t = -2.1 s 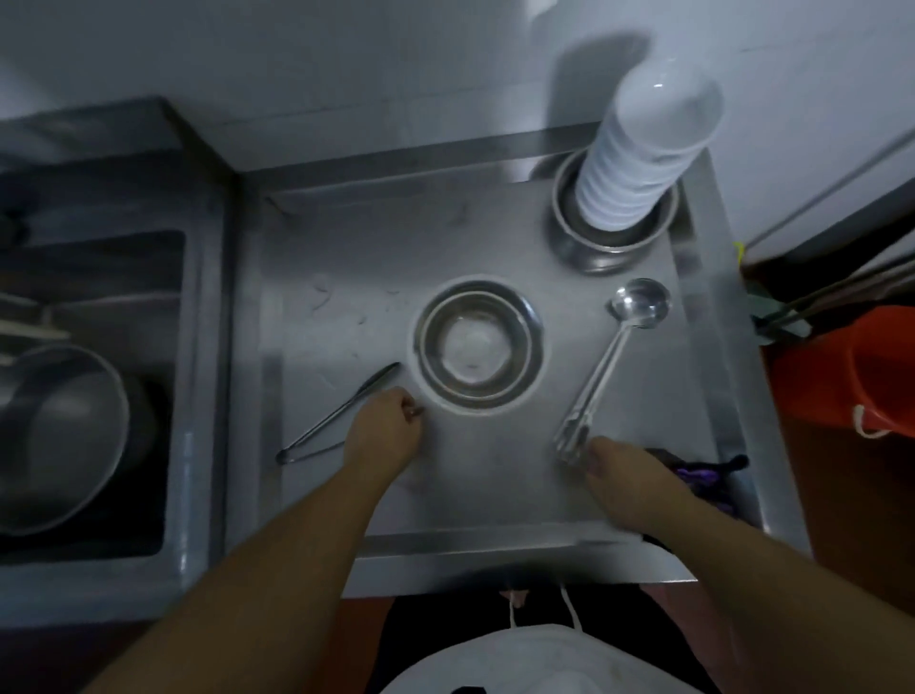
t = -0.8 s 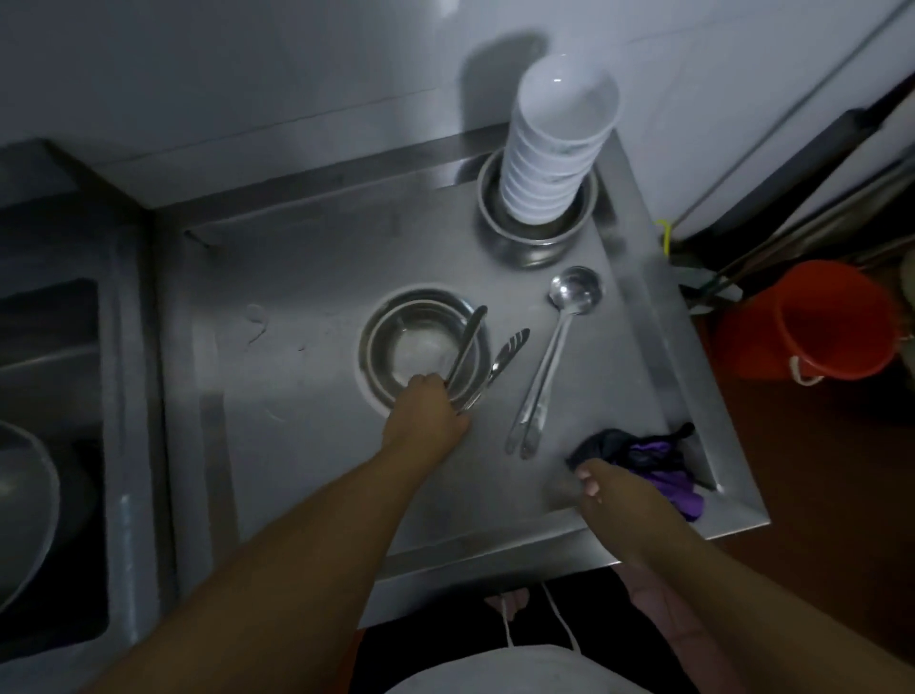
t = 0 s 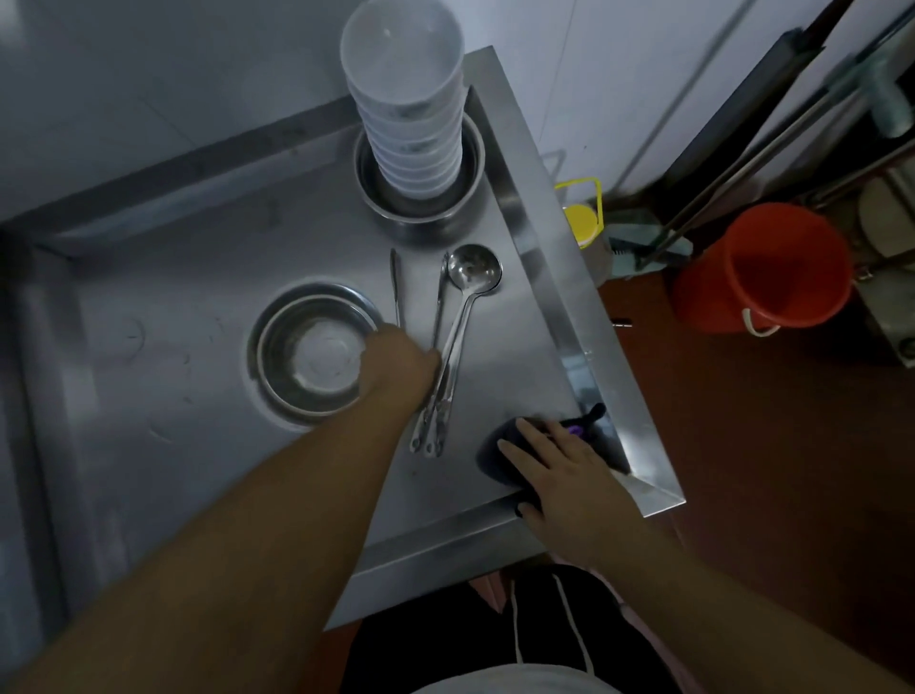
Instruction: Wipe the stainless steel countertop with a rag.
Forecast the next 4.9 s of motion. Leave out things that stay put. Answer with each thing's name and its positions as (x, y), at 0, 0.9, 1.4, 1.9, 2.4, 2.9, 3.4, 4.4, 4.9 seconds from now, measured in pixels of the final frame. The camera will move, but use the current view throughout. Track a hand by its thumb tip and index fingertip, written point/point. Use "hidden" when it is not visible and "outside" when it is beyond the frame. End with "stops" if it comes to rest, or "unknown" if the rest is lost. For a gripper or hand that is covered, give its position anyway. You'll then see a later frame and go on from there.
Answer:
dark rag with purple patch: (543, 451) (548, 443) (424, 509) (194, 590) (374, 429) (248, 522) (172, 417) (126, 314) (137, 254)
left hand: (435, 352)/(398, 348) (306, 490)/(294, 464) (110, 527)/(109, 501) outside/(11, 520) (41, 523)/(53, 496) (46, 501)/(54, 476) (30, 493)/(37, 471) (30, 415)/(39, 402) outside
right hand: (519, 504)/(502, 438) (524, 476)/(524, 428) (363, 551)/(375, 495) (125, 648)/(124, 591) (300, 447)/(321, 408) (219, 560)/(176, 547) (124, 450)/(107, 412) (77, 341)/(66, 298) (96, 284)/(76, 246)

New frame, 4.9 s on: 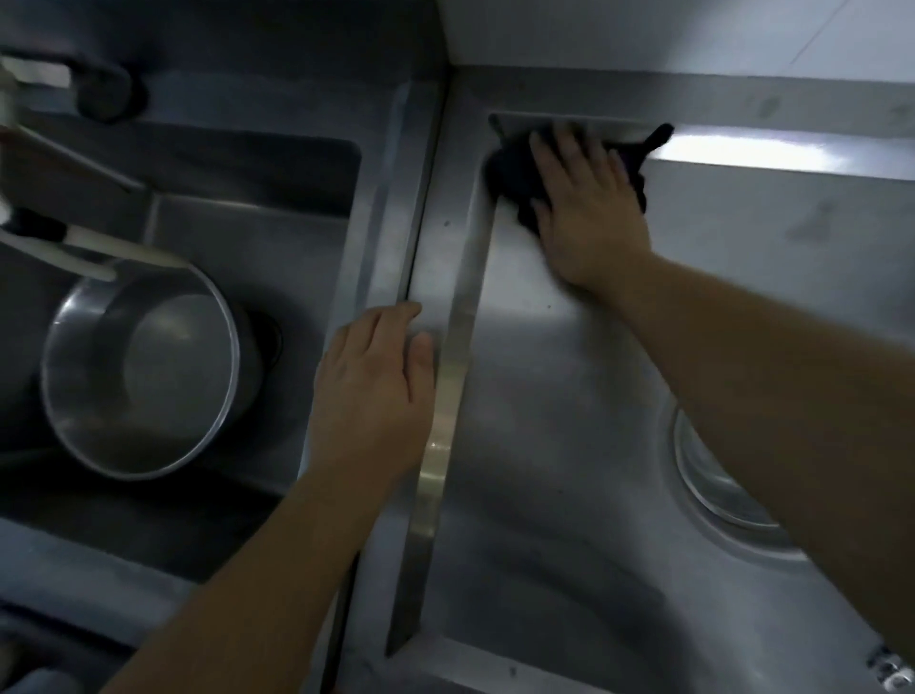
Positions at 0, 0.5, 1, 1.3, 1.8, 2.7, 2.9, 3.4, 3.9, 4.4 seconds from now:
dark rag with purple patch: (568, 175) (488, 384) (900, 204) (648, 186) (476, 405) outside outside outside hidden hidden
left hand: (415, 335)/(411, 311) (423, 311)/(417, 288) (497, 314)/(490, 293) (380, 305)/(381, 284) (305, 406)/(306, 378) outside/(486, 626) outside unknown
right hand: (538, 202)/(543, 140) (486, 423)/(441, 385) (855, 200)/outside (605, 204)/(637, 141) (457, 439)/(442, 383) outside/(576, 685) outside unknown

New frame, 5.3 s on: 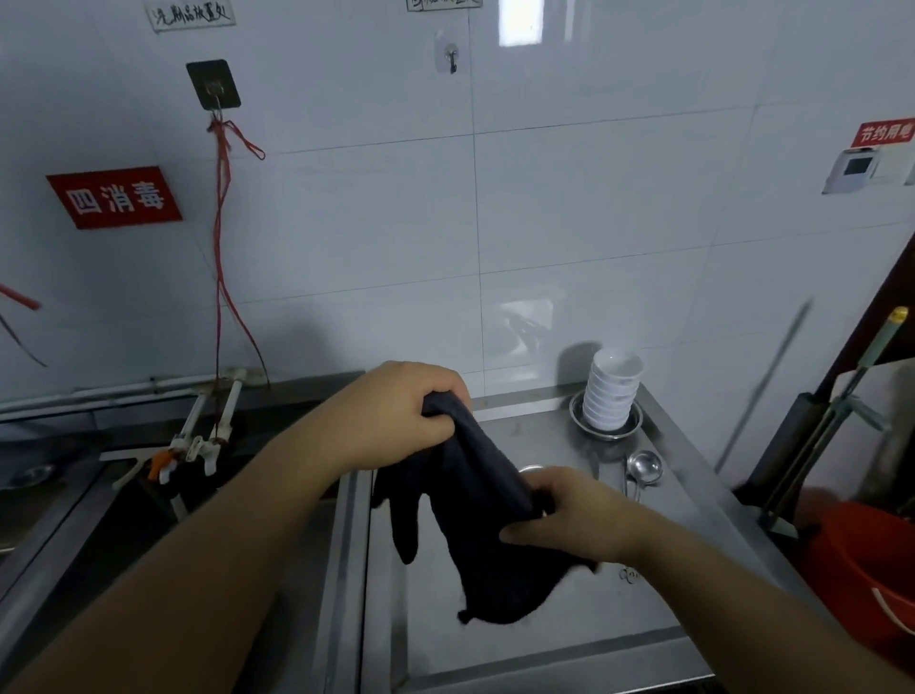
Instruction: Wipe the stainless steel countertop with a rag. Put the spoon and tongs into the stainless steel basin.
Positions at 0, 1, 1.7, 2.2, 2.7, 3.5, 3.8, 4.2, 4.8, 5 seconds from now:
metal tongs: (612, 475) (612, 475) (612, 475) (612, 475) (612, 475) (612, 475) (612, 475) (617, 479) (578, 483) (573, 491)
dark rag with purple patch: (479, 512) (663, 478) (756, 617) (714, 640) (706, 647) (675, 659) stops
left hand: (440, 419)/(469, 421) (558, 450)/(562, 458) (658, 631)/(664, 634) (611, 631)/(613, 625) (624, 637)/(627, 625) (620, 550)/(600, 540) (629, 519)/(602, 511) (633, 507)/(598, 493) (591, 506)/(563, 503) (582, 511)/(556, 507)
right hand: (502, 532)/(496, 512) (774, 476)/(780, 470) (854, 573)/(848, 573) (799, 595)/(790, 597) (777, 612)/(755, 598) (691, 529)/(688, 532) (662, 514)/(660, 521) (652, 513)/(654, 523) (634, 516)/(646, 520) (637, 521)/(647, 525)

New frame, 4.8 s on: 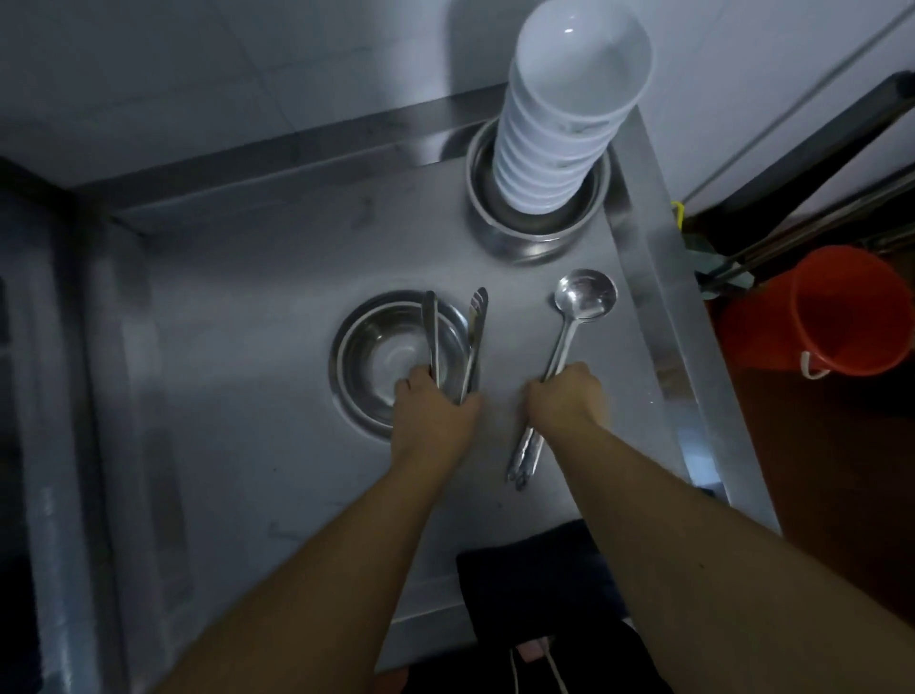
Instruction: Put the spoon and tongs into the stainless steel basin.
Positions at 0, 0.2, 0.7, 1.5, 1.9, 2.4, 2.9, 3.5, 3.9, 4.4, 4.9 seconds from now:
metal tongs: (452, 365) (441, 386) (431, 436) outside outside hidden hidden hidden hidden hidden outside
steel ladles (spoons): (556, 375) (561, 378) (606, 374) (472, 486) outside hidden hidden hidden hidden hidden hidden
left hand: (473, 393)/(432, 373) (454, 409)/(419, 385) (454, 437)/(436, 443) outside outside unknown
right hand: (546, 385)/(565, 381) (549, 392)/(565, 386) (606, 410)/(613, 411) (558, 547)/(561, 535) outside unknown

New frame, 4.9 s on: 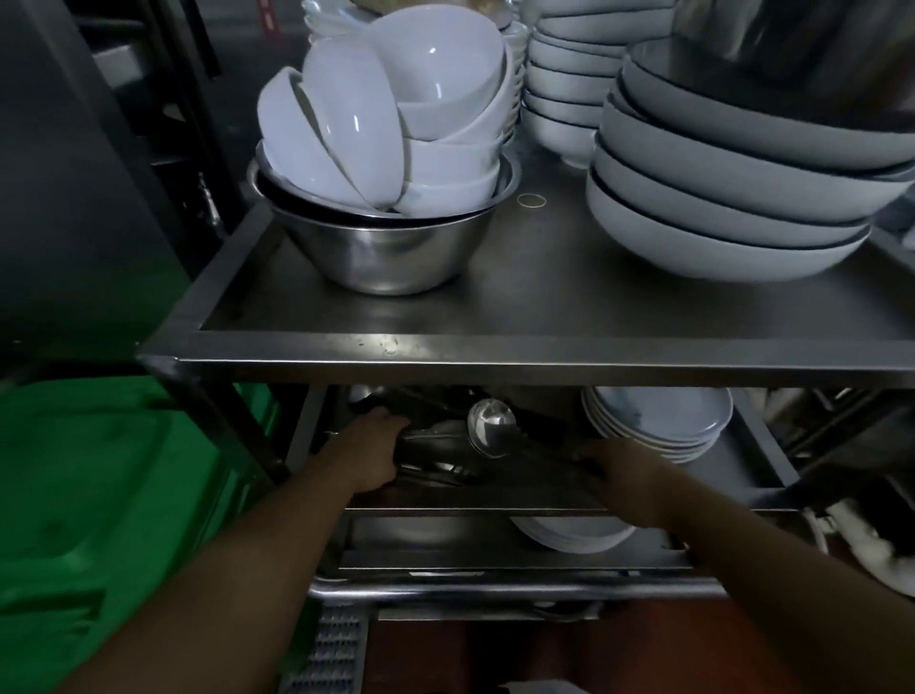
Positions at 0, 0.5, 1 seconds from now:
steel ladles (spoons): (543, 451) (522, 453) (522, 457)
right hand: (576, 474)/(568, 472) (557, 470)/(550, 470) (549, 469)/(545, 460)

